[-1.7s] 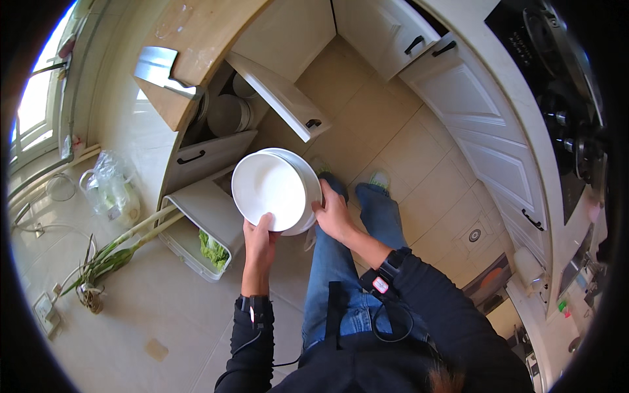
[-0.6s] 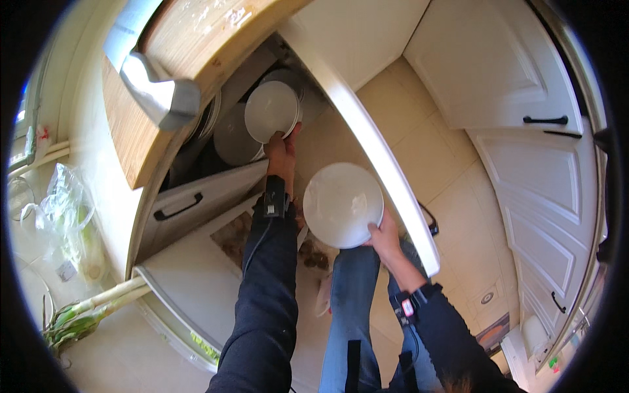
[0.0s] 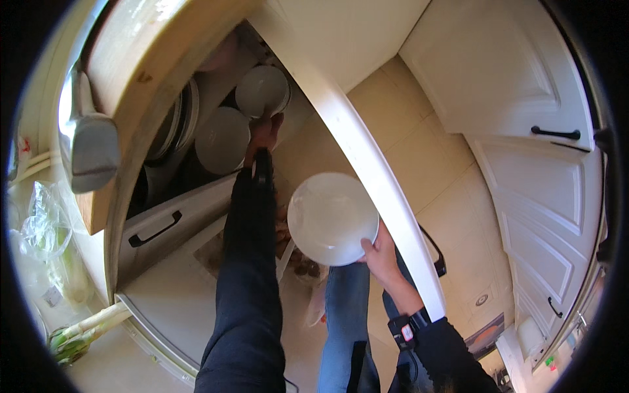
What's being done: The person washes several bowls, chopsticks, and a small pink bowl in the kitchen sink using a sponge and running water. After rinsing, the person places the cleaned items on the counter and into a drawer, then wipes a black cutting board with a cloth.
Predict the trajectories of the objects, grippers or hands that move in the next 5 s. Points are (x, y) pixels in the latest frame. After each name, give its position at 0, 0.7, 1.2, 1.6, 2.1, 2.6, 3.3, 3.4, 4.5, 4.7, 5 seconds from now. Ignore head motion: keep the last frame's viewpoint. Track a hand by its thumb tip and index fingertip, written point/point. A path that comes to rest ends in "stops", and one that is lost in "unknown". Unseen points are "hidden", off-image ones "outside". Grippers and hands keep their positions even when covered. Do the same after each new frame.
large shallow white bowl: (333, 218) (208, 154) hidden hidden hidden hidden hidden hidden hidden hidden hidden
small pink bowl: hidden hidden hidden hidden hidden hidden (601, 258) (602, 260) hidden outside outside
left hand: (263, 104)/(261, 106) (213, 210)/(202, 193) (160, 150)/(162, 149) (187, 146)/(186, 146) (332, 261)/(332, 264) (520, 322)/(520, 313) (600, 253)/(598, 244) (600, 256)/(599, 247) unknown
right hand: (363, 241)/(363, 222) (275, 252)/(290, 203) (459, 341)/(458, 339) (457, 384)/(454, 382) outside (498, 392)/(498, 384) (456, 388)/(454, 386) (457, 388)/(455, 386) (522, 353)/(522, 351) (531, 344)/(529, 342) (545, 330)/(542, 328)

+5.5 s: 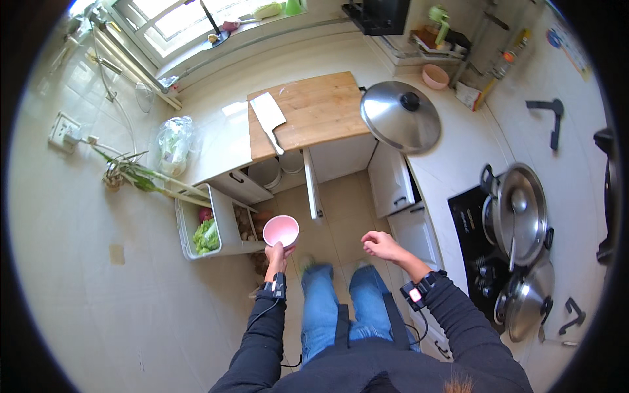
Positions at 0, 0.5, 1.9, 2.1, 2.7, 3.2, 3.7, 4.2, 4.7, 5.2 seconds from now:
steel cleaver: (269, 118) (269, 118) (269, 118) (269, 118) (269, 118) (273, 121) (351, 43) outside outside outside
white cabinet door with black handle: (313, 185) (324, 196) (317, 213) (317, 213) (286, 213) hidden hidden hidden hidden hidden
left hand: (281, 243)/(279, 235) (270, 178)/(268, 177) (277, 180)/(275, 178) (277, 179)/(275, 177) (256, 192)/(256, 187) (279, 139)/(271, 137) (335, 44)/(349, 46) (343, 62)/(347, 65) (304, 94)/(307, 95) (305, 101)/(308, 103)
right hand: (364, 244)/(363, 241) (313, 208)/(324, 191) (311, 215)/(321, 200) (311, 215)/(321, 199) (281, 217)/(295, 214) (314, 170)/(316, 168) (338, 34)/(346, 40) outside outside outside

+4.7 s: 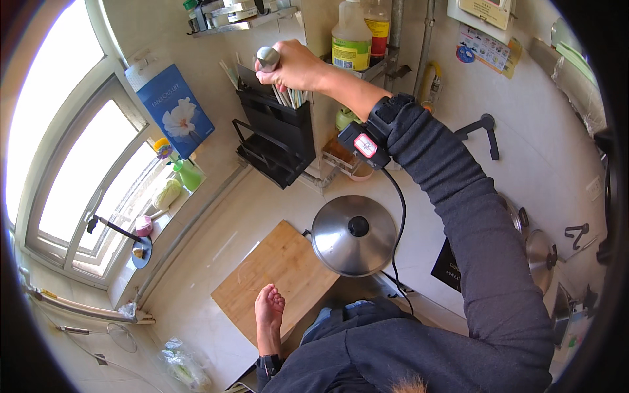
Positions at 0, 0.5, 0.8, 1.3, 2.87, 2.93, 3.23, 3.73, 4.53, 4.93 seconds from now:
black rectangular tray (board): (264, 167) (264, 167) (264, 167) (267, 170) hidden hidden (550, 370) (562, 338) (564, 333) (571, 326)
beige dishcloth: hidden hidden hidden hidden (545, 326) (545, 326) (545, 326) (545, 326) (545, 321) (567, 324)
left hand: (268, 286)/(271, 286) (272, 289)/(275, 289) (272, 261)/(276, 261) (262, 170)/(265, 169) (524, 388)/(525, 384) (527, 385)/(527, 381) (543, 359)/(543, 359) (550, 337)/(551, 333) (550, 343)/(547, 338) (557, 333)/(556, 327)
right hand: (259, 79)/(263, 74) (260, 78)/(271, 75) (269, 80)/(269, 80) (282, 102)/(278, 84) unknown

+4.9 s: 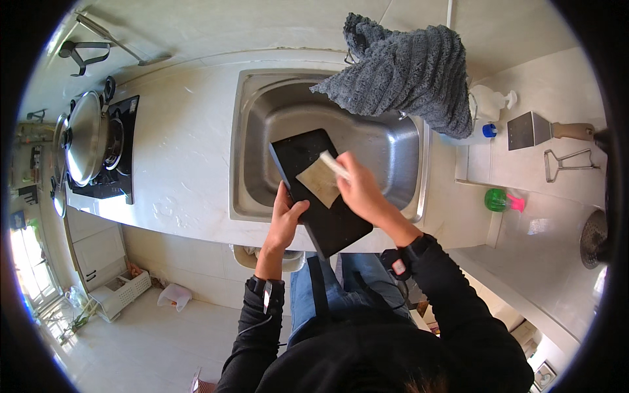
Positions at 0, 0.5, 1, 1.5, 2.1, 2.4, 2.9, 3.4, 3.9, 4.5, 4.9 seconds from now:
black rectangular tray (board): (321, 193) (326, 195) (313, 184) (316, 187) (327, 196) (330, 205) (330, 205) (329, 203) (314, 163) (289, 167) (310, 205)
beige dishcloth: (322, 178) (311, 150) (305, 175) (306, 167) (298, 205) (293, 169) (302, 193) (303, 182) (305, 232) (364, 158) (354, 168)
left hand: (303, 198)/(297, 179) (317, 213)/(305, 178) (310, 207)/(293, 168) (298, 202)/(306, 172) (311, 216)/(309, 185) (310, 224)/(314, 190) (308, 224)/(315, 186) (304, 219)/(312, 178) (283, 154)/(297, 147) (276, 156)/(269, 135) (279, 187)/(296, 167)
right hand: (335, 177)/(340, 162) (328, 173)/(317, 155) (324, 174)/(308, 161) (324, 172)/(305, 159) (305, 197)/(298, 188) (302, 177)/(299, 168) (307, 185)/(302, 180) (310, 179)/(300, 173) (311, 231)/(304, 228) (360, 159)/(357, 149) (352, 163)/(349, 153)

